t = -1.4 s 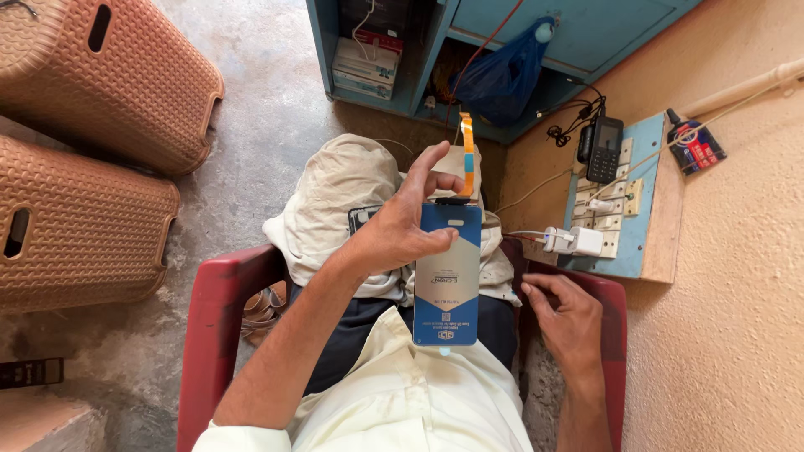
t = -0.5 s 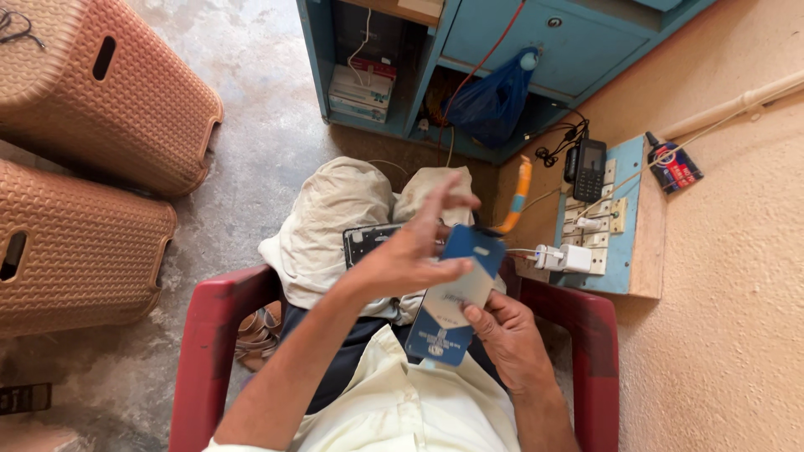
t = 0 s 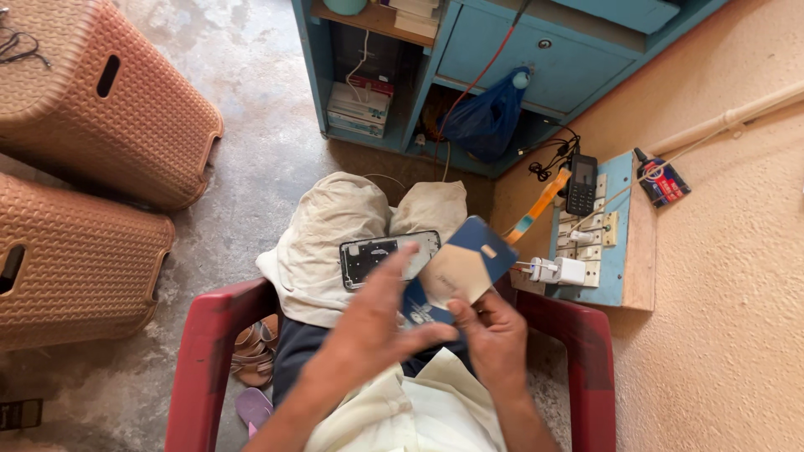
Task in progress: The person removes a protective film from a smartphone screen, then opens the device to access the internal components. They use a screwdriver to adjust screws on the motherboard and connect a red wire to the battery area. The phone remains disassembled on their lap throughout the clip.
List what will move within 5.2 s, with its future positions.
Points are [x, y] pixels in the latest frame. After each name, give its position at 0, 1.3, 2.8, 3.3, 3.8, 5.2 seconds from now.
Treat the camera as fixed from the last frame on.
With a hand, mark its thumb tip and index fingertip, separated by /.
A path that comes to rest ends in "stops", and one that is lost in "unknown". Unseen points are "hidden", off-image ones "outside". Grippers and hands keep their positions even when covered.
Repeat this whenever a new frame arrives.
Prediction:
replacement phone screen with orange flex cable: [457, 275] [435, 300] [409, 294] [424, 317] [446, 336] [510, 263]
left hand: [444, 335]/[405, 247] [420, 333]/[428, 266] [368, 298]/[368, 267] [386, 312]/[392, 305] [376, 330]/[380, 258] [364, 295]/[318, 189]
right hand: [454, 308]/[451, 293] [484, 291]/[471, 292] [479, 286]/[471, 285] [507, 280]/[467, 290] [498, 337]/[434, 334] [514, 318]/[517, 250]

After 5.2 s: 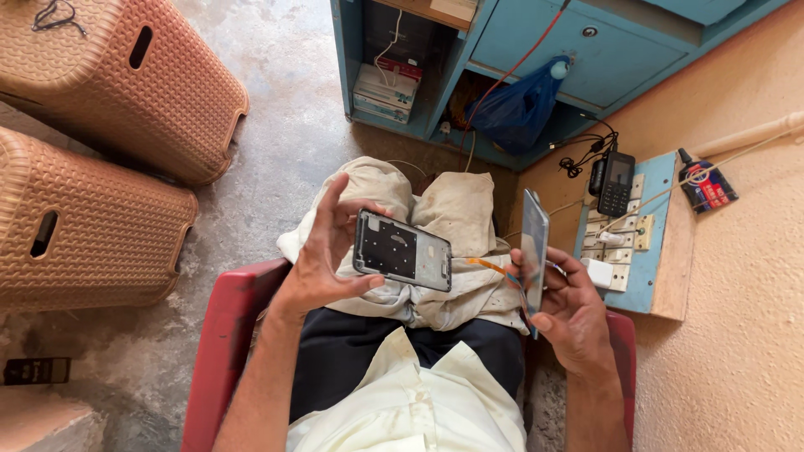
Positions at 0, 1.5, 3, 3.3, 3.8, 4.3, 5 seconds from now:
replacement phone screen with orange flex cable: [534, 261] [424, 279] [392, 284] [398, 289] [413, 286] [429, 239] [422, 243]
left hand: [384, 283]/[344, 173] [386, 325]/[387, 212] [343, 330]/[353, 224] [343, 305]/[345, 242] [365, 288]/[370, 256] [378, 223]/[389, 216] [378, 238]/[383, 223]
right hand: [535, 318]/[542, 248] [450, 334]/[469, 243] [460, 308]/[443, 298] [455, 306]/[443, 295] [468, 298]/[455, 292] [480, 250]/[471, 252] [477, 256]/[469, 245]

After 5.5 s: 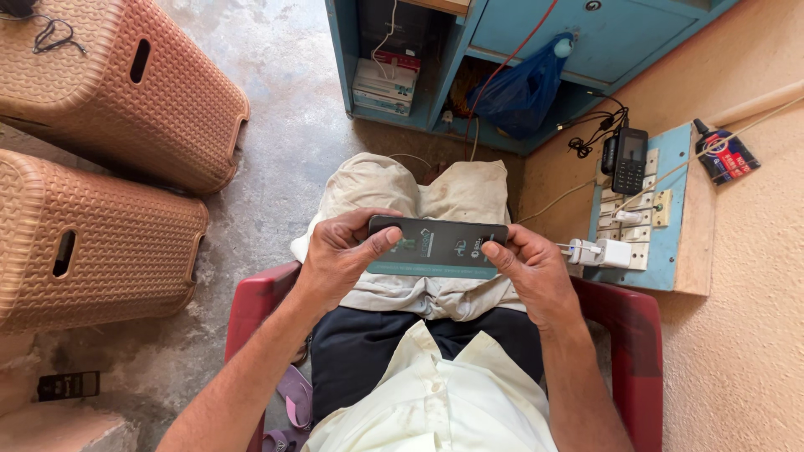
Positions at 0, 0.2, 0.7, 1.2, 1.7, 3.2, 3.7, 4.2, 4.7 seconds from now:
open smartphone chassis with motherboard: hidden hidden hidden hidden [422, 236] [435, 256] [436, 258] [436, 259] [427, 270]
left hand: [395, 236]/[402, 221] [395, 235]/[403, 223] [395, 237]/[403, 225] [391, 232]/[383, 190] [423, 255]/[416, 209] [409, 260]/[418, 240] [411, 260]/[419, 240] [415, 264]/[422, 242] [405, 269]/[407, 230]
right hand: [488, 248]/[482, 241] [490, 248]/[483, 241] [488, 247]/[483, 237] [481, 254]/[484, 236] [409, 312]/[428, 276] [461, 266]/[458, 253] stops

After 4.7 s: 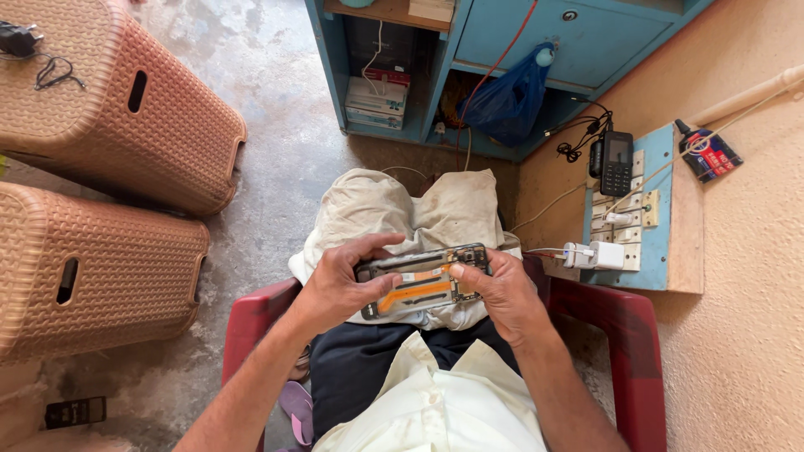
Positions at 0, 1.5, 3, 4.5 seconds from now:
open smartphone chassis with motherboard: [422, 280] [423, 306] [416, 217] [437, 231]
white phone battery with yellow edges: hidden hidden [454, 211] [437, 247]
left hand: [399, 281]/[401, 241] [429, 283]/[419, 277] [403, 198]/[414, 199] [430, 231]/[433, 217]
right hand: [455, 270]/[451, 262] [436, 284]/[435, 283] [469, 217]/[462, 208] [460, 215]/[452, 209]

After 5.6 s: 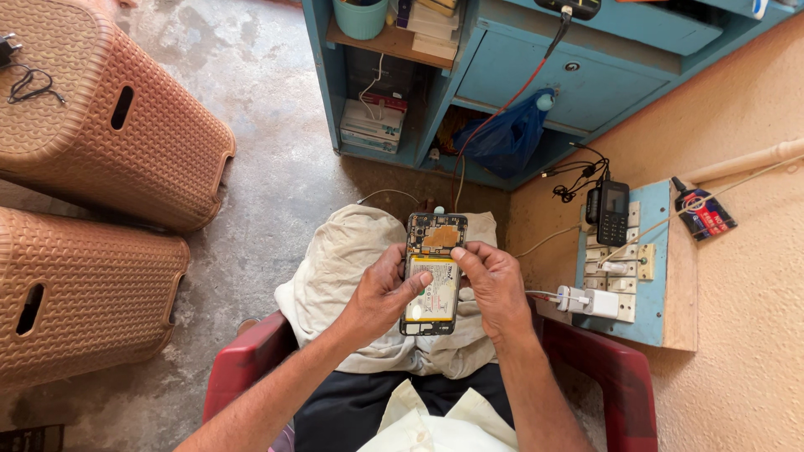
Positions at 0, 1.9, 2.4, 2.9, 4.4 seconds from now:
open smartphone chassis with motherboard: [432, 274] [410, 263] [403, 256] [426, 273] [408, 277]
white phone battery with yellow edges: [431, 290] [411, 276] [404, 270] [424, 295] [408, 301]
black motherboard cover with graphite flap: hidden hidden [456, 107] [431, 242] [411, 242]
left hand: [428, 275]/[427, 258] [406, 259]/[408, 243] [400, 252]/[401, 229] [413, 274]/[424, 234] [407, 245]/[412, 239]

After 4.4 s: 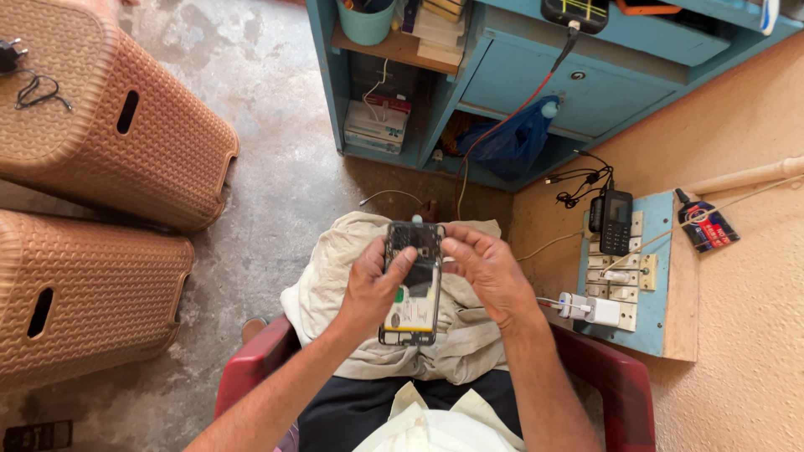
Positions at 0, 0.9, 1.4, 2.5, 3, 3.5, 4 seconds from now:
open smartphone chassis with motherboard: [412, 284] [392, 274] [394, 280] [393, 284] [387, 283] [378, 284] [375, 283]
white phone battery with yellow edges: [412, 308] [394, 296] [396, 305] [394, 306] [389, 307] [378, 308] [376, 307]
black motherboard cover with graphite flap: [415, 249] [392, 238] [395, 247] [394, 246] [390, 248] [378, 250] [376, 248]
left hand: [411, 253]/[416, 246] [389, 242]/[396, 235] [391, 251]/[399, 246] [391, 252]/[397, 246] [386, 254]/[394, 246] [374, 255]/[381, 247] [372, 254]/[379, 247]
right hand: [452, 245]/[442, 236] [501, 100]/[493, 105] outside outside outside outside outside

